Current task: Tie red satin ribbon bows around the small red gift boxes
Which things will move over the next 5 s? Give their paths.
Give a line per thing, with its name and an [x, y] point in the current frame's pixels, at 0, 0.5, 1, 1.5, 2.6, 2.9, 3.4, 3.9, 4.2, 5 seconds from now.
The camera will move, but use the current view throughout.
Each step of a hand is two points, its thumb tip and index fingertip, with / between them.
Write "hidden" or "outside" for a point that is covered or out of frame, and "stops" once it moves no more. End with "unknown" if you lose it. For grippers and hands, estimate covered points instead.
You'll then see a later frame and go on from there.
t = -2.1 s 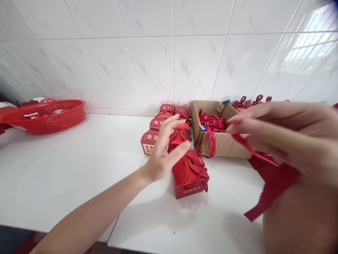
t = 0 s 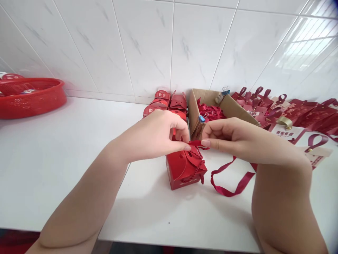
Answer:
small red gift box with petal flaps and cord loop: [185, 168] [186, 168] [186, 168] [185, 167] [186, 170] [185, 170] [182, 173] [188, 171] stops
red satin ribbon: [230, 192] [229, 192] [229, 192] [228, 192] [223, 191] [222, 190] [216, 188] [214, 186] [213, 184] [212, 180]
left hand: [192, 146]/[185, 148] [184, 161]/[181, 158] [187, 161]/[180, 159] [186, 163]/[175, 152] [183, 159]/[180, 158] [183, 156]/[179, 158] [185, 141]/[184, 144] [184, 114]/[179, 118] [190, 124]/[183, 127] [181, 154]/[174, 144]
right hand: [202, 145]/[213, 150] [200, 151]/[214, 156] [201, 151]/[215, 155] [201, 150]/[213, 157] [198, 157]/[207, 159] [194, 156]/[204, 159] [192, 148]/[184, 140] [195, 143]/[190, 138] [206, 124]/[211, 137] [185, 143]/[199, 151]

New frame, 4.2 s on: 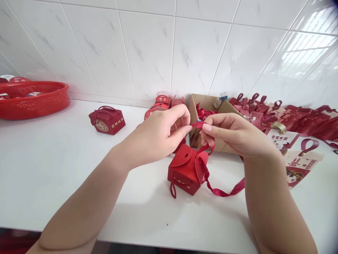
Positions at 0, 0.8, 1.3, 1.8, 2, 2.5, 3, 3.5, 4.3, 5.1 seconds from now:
small red gift box with petal flaps and cord loop: [186, 171] [189, 174] [188, 174] [187, 174] [187, 174] [179, 170] [175, 167] [175, 167] [170, 166] [174, 178]
red satin ribbon: [209, 183] [209, 181] [210, 176] [209, 177] [210, 177] [202, 177] [177, 154] [163, 145] [161, 144] [168, 148]
left hand: [189, 127]/[183, 130] [180, 156]/[174, 146] [182, 157]/[172, 154] [173, 152]/[175, 154] [167, 155]/[172, 157] [162, 146]/[162, 150] [144, 96]/[150, 97] [117, 79]/[124, 84] [123, 77]/[128, 83] [146, 95]/[147, 89]
right hand: [203, 127]/[208, 140] [184, 145]/[197, 154] [178, 150]/[193, 154] [177, 150]/[188, 157] [177, 151]/[186, 159] [171, 149]/[171, 153] [202, 176]/[188, 138] [199, 156]/[192, 142] [192, 168]/[181, 148] [201, 136]/[192, 129]

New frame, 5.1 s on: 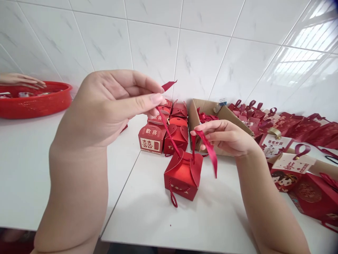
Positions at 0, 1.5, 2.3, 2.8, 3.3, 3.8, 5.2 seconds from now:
small red gift box with petal flaps and cord loop: [183, 176] [189, 178] [187, 181] [182, 184] [188, 188] stops
red satin ribbon: [177, 148] [192, 138] [187, 140] [179, 141] [186, 145] [200, 140] [202, 131]
left hand: [162, 100]/[164, 95] [208, 70]/[203, 70] [199, 67]/[190, 63] [187, 51]/[174, 56] [193, 54]/[181, 60] [231, 100]/[217, 79] [194, 126]/[207, 117]
right hand: [205, 139]/[196, 132] [247, 88]/[236, 96] [224, 97]/[222, 108] [245, 89]/[237, 103] [263, 83]/[247, 93] [234, 98]/[215, 120] [205, 132]/[205, 142]

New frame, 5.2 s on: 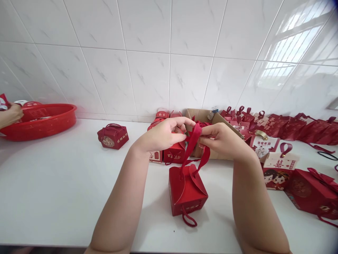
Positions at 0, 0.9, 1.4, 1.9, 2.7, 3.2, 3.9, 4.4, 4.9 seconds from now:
small red gift box with petal flaps and cord loop: [187, 190] [187, 190] [186, 182] [188, 187] [185, 176] [178, 177] [181, 177] [179, 181] [180, 182]
red satin ribbon: [194, 140] [197, 147] [189, 169] [191, 171] [182, 148] [174, 150] [177, 157] [187, 184] [188, 186]
left hand: [187, 136]/[197, 128] [168, 136]/[167, 132] [134, 169]/[134, 166] [162, 130]/[165, 131] [176, 118]/[175, 106] [165, 114]/[161, 104] [140, 129]/[141, 120] [171, 162]/[177, 160] [176, 168]/[177, 168]
right hand: [197, 140]/[198, 149] [209, 136]/[205, 140] [256, 169]/[256, 171] [250, 129]/[252, 141] [181, 170]/[180, 158] [179, 173]/[190, 170] [180, 170]/[182, 166] [187, 165]/[184, 166] [186, 169]/[181, 167]

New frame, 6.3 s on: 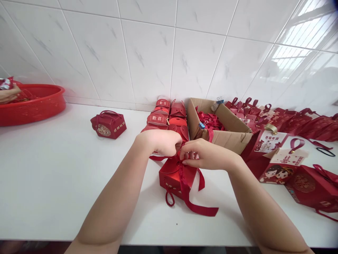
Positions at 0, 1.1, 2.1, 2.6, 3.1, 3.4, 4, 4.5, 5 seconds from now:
red satin ribbon: [184, 183] [184, 183] [184, 181] [184, 181] [184, 181] [184, 182] [184, 180] [182, 173] [183, 170]
left hand: [169, 157]/[173, 155] [169, 157]/[174, 157] [173, 158]/[175, 158] [174, 159]/[176, 158] [176, 159]/[176, 159] [175, 158]/[173, 158] [169, 157]/[166, 156] [170, 146]/[167, 144] [169, 118]/[166, 117]
right hand: [189, 162]/[185, 165] [191, 164]/[189, 168] [189, 159]/[185, 163] [191, 163]/[190, 163] [191, 175]/[184, 156] [191, 177]/[178, 155] [193, 177]/[178, 154] [204, 193]/[176, 193] [198, 193]/[194, 199]

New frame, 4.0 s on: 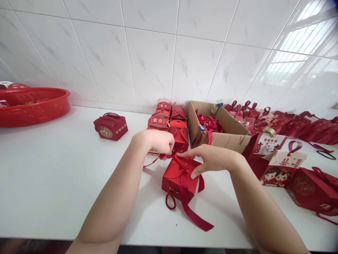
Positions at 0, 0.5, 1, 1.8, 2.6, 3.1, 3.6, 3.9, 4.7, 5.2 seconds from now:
small red gift box with petal flaps and cord loop: [181, 179] [178, 178] [178, 178] [181, 179] [191, 183] [193, 185] [190, 185] [190, 183] [179, 173] [205, 194]
red satin ribbon: [184, 181] [182, 173] [182, 170] [189, 156] [199, 161] [210, 145] [213, 143] [212, 143] [197, 146] [218, 167]
left hand: [169, 158]/[167, 157] [170, 147]/[167, 146] [169, 120]/[167, 120] [189, 97]/[181, 92] [201, 100]/[194, 105] [212, 169]/[193, 158] [203, 183]/[191, 171] [199, 184]/[187, 168] [199, 90]/[209, 96] [205, 94]/[204, 93]
right hand: [192, 178]/[178, 155] [203, 193]/[176, 193] [197, 193]/[193, 199] [211, 119]/[209, 122] [225, 119]/[225, 121] [227, 118]/[226, 120] [231, 116]/[229, 118] [234, 112]/[232, 117] [235, 114]/[235, 118] [256, 112]/[260, 115]

